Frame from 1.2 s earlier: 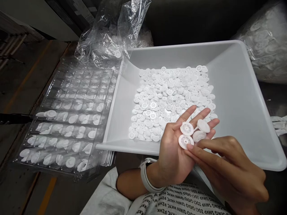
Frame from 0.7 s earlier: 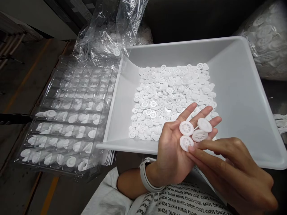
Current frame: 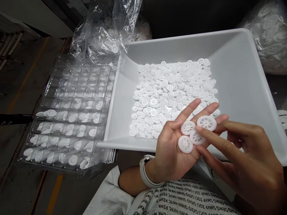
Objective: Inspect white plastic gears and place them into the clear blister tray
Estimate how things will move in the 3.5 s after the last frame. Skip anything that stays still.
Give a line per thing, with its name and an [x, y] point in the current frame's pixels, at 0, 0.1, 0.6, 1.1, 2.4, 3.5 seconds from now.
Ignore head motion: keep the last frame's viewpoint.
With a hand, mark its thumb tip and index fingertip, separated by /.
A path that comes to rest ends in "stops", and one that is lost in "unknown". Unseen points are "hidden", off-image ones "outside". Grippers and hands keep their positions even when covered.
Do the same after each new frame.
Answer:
left hand: [186, 120]/[201, 99] [186, 121]/[202, 99] [188, 120]/[202, 102] [189, 124]/[202, 103] [194, 131]/[198, 107] [183, 120]/[196, 103]
right hand: [203, 147]/[201, 128] [204, 149]/[201, 129] [202, 147]/[200, 130] [202, 149]/[202, 133] [210, 145]/[212, 123] [264, 136]/[250, 111]

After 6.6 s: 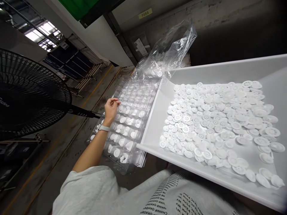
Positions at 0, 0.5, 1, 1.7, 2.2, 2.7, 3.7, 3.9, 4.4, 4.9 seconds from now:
handful of white plastic gears: hidden hidden [259, 168] [234, 145] [233, 152] [238, 153] [243, 152] [243, 152] [242, 154] [242, 154]
white plastic gear: hidden hidden hidden hidden hidden hidden hidden hidden [275, 155] [273, 150]

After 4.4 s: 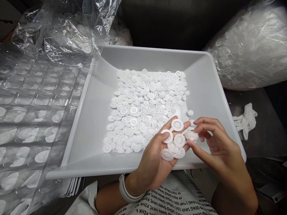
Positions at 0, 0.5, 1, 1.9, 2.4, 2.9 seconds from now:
white plastic gear: [191, 136] [190, 132] [189, 133] [190, 133] [220, 137] [211, 145]
right hand: [190, 143]/[193, 135] [195, 147]/[192, 141] [195, 145]/[193, 139] [190, 145]/[188, 129] [220, 139]/[214, 132] [208, 139]/[213, 144]

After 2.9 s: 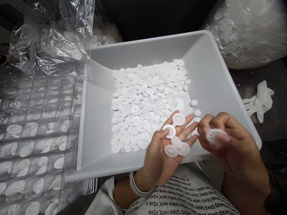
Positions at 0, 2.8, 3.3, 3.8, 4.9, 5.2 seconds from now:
handful of white plastic gears: [176, 138] hidden [168, 137] [176, 136] [178, 134] [177, 132]
white plastic gear: [216, 137] outside hidden hidden hidden hidden
right hand: [212, 131]/[219, 135] outside [181, 134]/[172, 126] unknown

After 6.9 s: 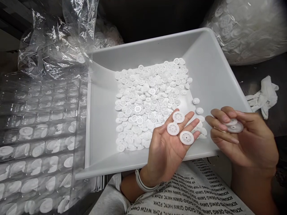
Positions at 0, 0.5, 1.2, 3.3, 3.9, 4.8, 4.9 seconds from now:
handful of white plastic gears: [179, 128] [179, 128] [180, 124] [173, 124] [174, 124] [171, 128] [173, 127]
small bunch of white plastic gears: hidden hidden hidden [193, 137] [199, 139] [188, 124] [193, 122]
left hand: [167, 121]/[176, 111] [167, 120]/[177, 110] [171, 123]/[179, 110] [158, 120]/[165, 109] [158, 121]/[167, 110] [162, 119]/[169, 107] [162, 119]/[169, 107]
right hand: [230, 112]/[232, 120] [221, 115]/[214, 107] [189, 134]/[182, 128] [192, 142]/[188, 139] [193, 134]/[196, 139] [177, 128]/[175, 125] [181, 125]/[178, 121]

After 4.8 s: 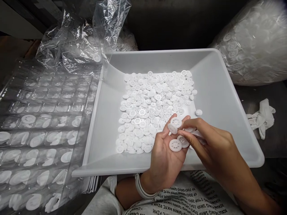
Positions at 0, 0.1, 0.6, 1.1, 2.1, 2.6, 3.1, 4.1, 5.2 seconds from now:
handful of white plastic gears: [178, 135] [179, 135] [179, 137] [180, 135] [174, 128] [178, 137] [175, 140] [178, 142] [176, 141]
small bunch of white plastic gears: [196, 133] [200, 132] [198, 135] hidden hidden [223, 148] [189, 152] hidden hidden
left hand: [169, 125]/[176, 114] [170, 126]/[175, 115] [176, 127]/[178, 115] [176, 128]/[178, 115] [167, 129]/[175, 116] [171, 130]/[172, 114] [164, 125]/[170, 114] [167, 127]/[174, 113] [165, 127]/[171, 112]
right hand: [184, 136]/[183, 133] [188, 133]/[186, 129] [191, 138]/[187, 131] [204, 123]/[199, 120] [176, 159]/[164, 148] [243, 127]/[242, 131] [183, 160]/[194, 164] [189, 129]/[187, 126] [188, 142]/[185, 129]

